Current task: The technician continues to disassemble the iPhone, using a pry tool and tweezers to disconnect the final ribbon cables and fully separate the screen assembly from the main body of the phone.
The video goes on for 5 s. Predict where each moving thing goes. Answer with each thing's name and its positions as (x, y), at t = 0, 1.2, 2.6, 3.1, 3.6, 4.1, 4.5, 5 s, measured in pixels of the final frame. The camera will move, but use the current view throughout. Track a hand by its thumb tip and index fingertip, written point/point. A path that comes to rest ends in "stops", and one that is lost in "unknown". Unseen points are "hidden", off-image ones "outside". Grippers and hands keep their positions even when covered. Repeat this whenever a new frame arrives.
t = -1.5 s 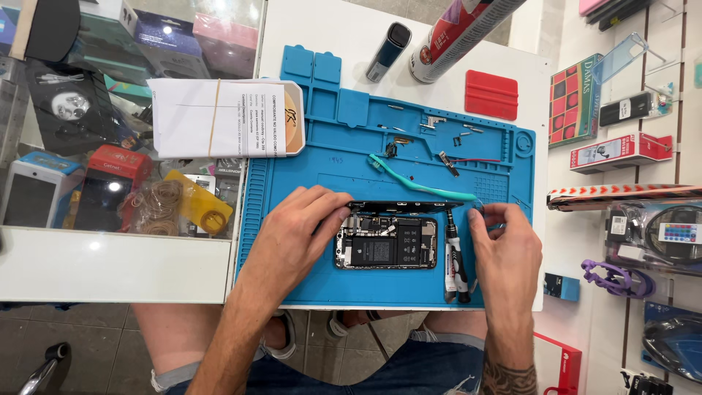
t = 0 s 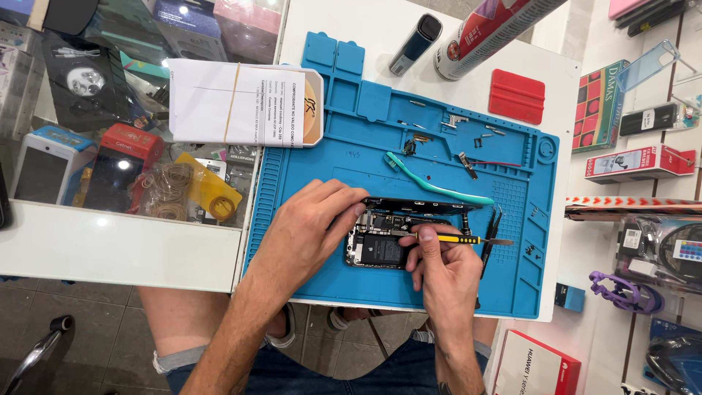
yellow and black pry tool: (452, 239) (449, 229) (487, 312) (473, 304) (443, 308) (440, 308) (452, 272) (438, 259)
right hand: (426, 226)/(409, 238) (425, 219)/(406, 232) (461, 286)/(463, 275) (445, 275)/(450, 263) (419, 276)/(413, 264) (418, 274)/(412, 264) (423, 262)/(417, 248) (423, 249)/(422, 248)

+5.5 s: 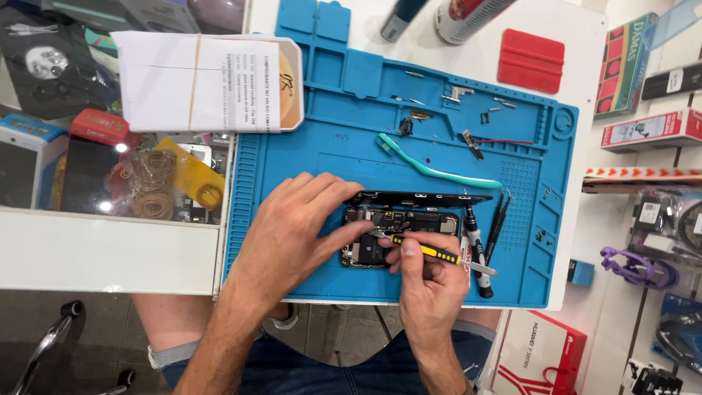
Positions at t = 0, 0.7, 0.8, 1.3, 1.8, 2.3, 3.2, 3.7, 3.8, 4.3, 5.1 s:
phone screen assembly: (423, 200) (424, 203) (424, 203) (424, 202) (424, 203) (423, 202) (422, 203) (422, 202) (422, 203) (422, 203) (417, 213)
yellow and black pry tool: (428, 250) (429, 241) (430, 241) (426, 250) (425, 250) (425, 249) (428, 237) (430, 234) (428, 234) (432, 234) (463, 248)
left hand: (370, 223)/(359, 194) (356, 207)/(358, 200) (355, 206)/(357, 202) (356, 207)/(359, 200) (357, 207)/(358, 201) (355, 206)/(358, 204) (355, 206)/(356, 203) (356, 208)/(356, 203) (357, 207)/(358, 202) (355, 207)/(356, 203) (356, 213)/(359, 205)
right hand: (409, 242)/(405, 237) (412, 234)/(405, 230) (413, 236)/(406, 231) (407, 243)/(404, 236) (406, 245)/(402, 236) (407, 243)/(402, 235) (410, 234)/(403, 227) (414, 232)/(406, 226) (412, 231)/(402, 225) (416, 230)/(407, 226) (456, 263)/(468, 217)

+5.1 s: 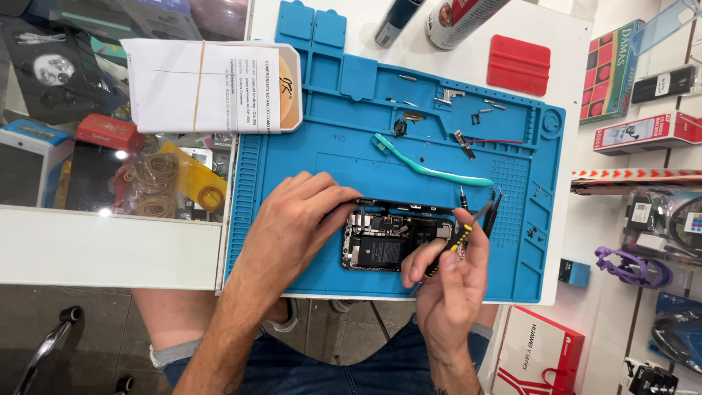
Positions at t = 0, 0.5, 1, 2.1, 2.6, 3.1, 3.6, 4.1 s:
yellow and black pry tool: (456, 240) (564, 308) (439, 244) (422, 236) stops
right hand: (449, 255)/(460, 211) (541, 332)/(522, 281) (417, 234)/(405, 234) (401, 229)/(388, 230) (403, 227)/(391, 227) (409, 227)/(397, 227) (405, 229)/(393, 229) (403, 229)/(391, 228)

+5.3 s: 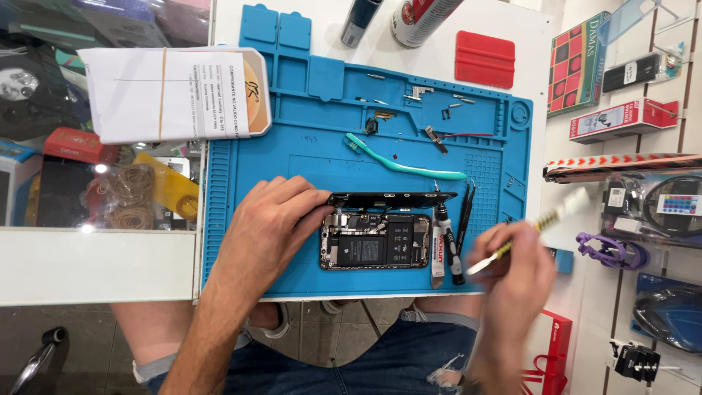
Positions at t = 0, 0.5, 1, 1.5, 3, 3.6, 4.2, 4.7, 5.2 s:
yellow and black pry tool: (522, 236) (499, 203) (496, 217) stops
black tweezers: (465, 216) (474, 202) (380, 259) (380, 260) (385, 259) (378, 246) (377, 256) stops
right hand: (526, 225)/(494, 251) (470, 208)/(476, 217) (369, 241)/(368, 235) (368, 240)/(367, 235) (364, 247)/(369, 233) (359, 241)/(358, 245) (355, 245)/(357, 236) (356, 237)/(357, 236) (357, 237)/(356, 237)

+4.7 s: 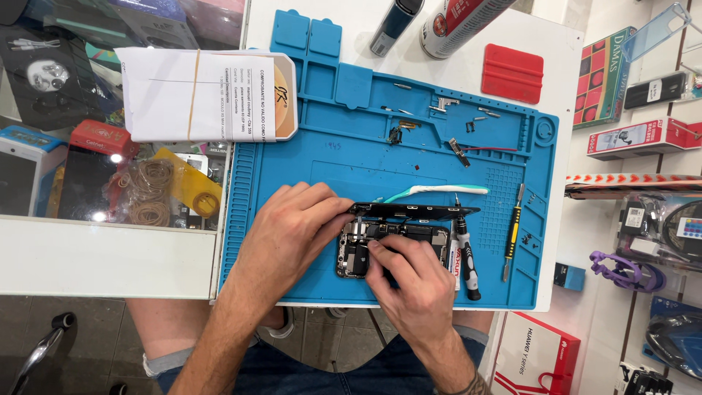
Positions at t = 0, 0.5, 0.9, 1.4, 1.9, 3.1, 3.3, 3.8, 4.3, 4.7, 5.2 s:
black tweezers: (388, 272) (391, 269) (392, 270) (393, 265) (389, 274) (386, 275) (387, 275) (392, 275) (400, 266) (376, 264) (370, 257)
right hand: (373, 248)/(374, 247) (374, 247)/(373, 247) (374, 250)/(373, 250) (374, 251)/(380, 242) (377, 250)/(378, 252) (377, 252)/(376, 249) (376, 254)/(377, 253) (376, 258)/(375, 255) (378, 255)/(383, 237) (356, 253)/(362, 245) (354, 256)/(360, 240)

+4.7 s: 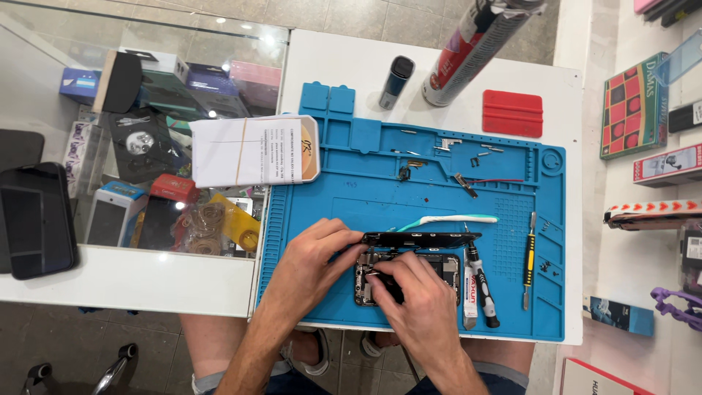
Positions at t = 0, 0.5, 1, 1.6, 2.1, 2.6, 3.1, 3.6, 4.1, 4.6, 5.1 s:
black tweezers: (391, 285) (387, 281) (386, 274) (422, 292) (398, 289) (374, 293) (376, 293) (389, 289) (409, 286) (390, 281) (394, 281)
right hand: (372, 276)/(378, 268) (372, 279)/(377, 265) (375, 276)/(381, 268) (409, 286)/(405, 275) (383, 280)/(382, 266) (369, 284)/(379, 274) (378, 273)/(380, 274) (381, 289)/(380, 278) (390, 282)/(390, 273) (375, 276)/(378, 267) (378, 275)/(376, 266)

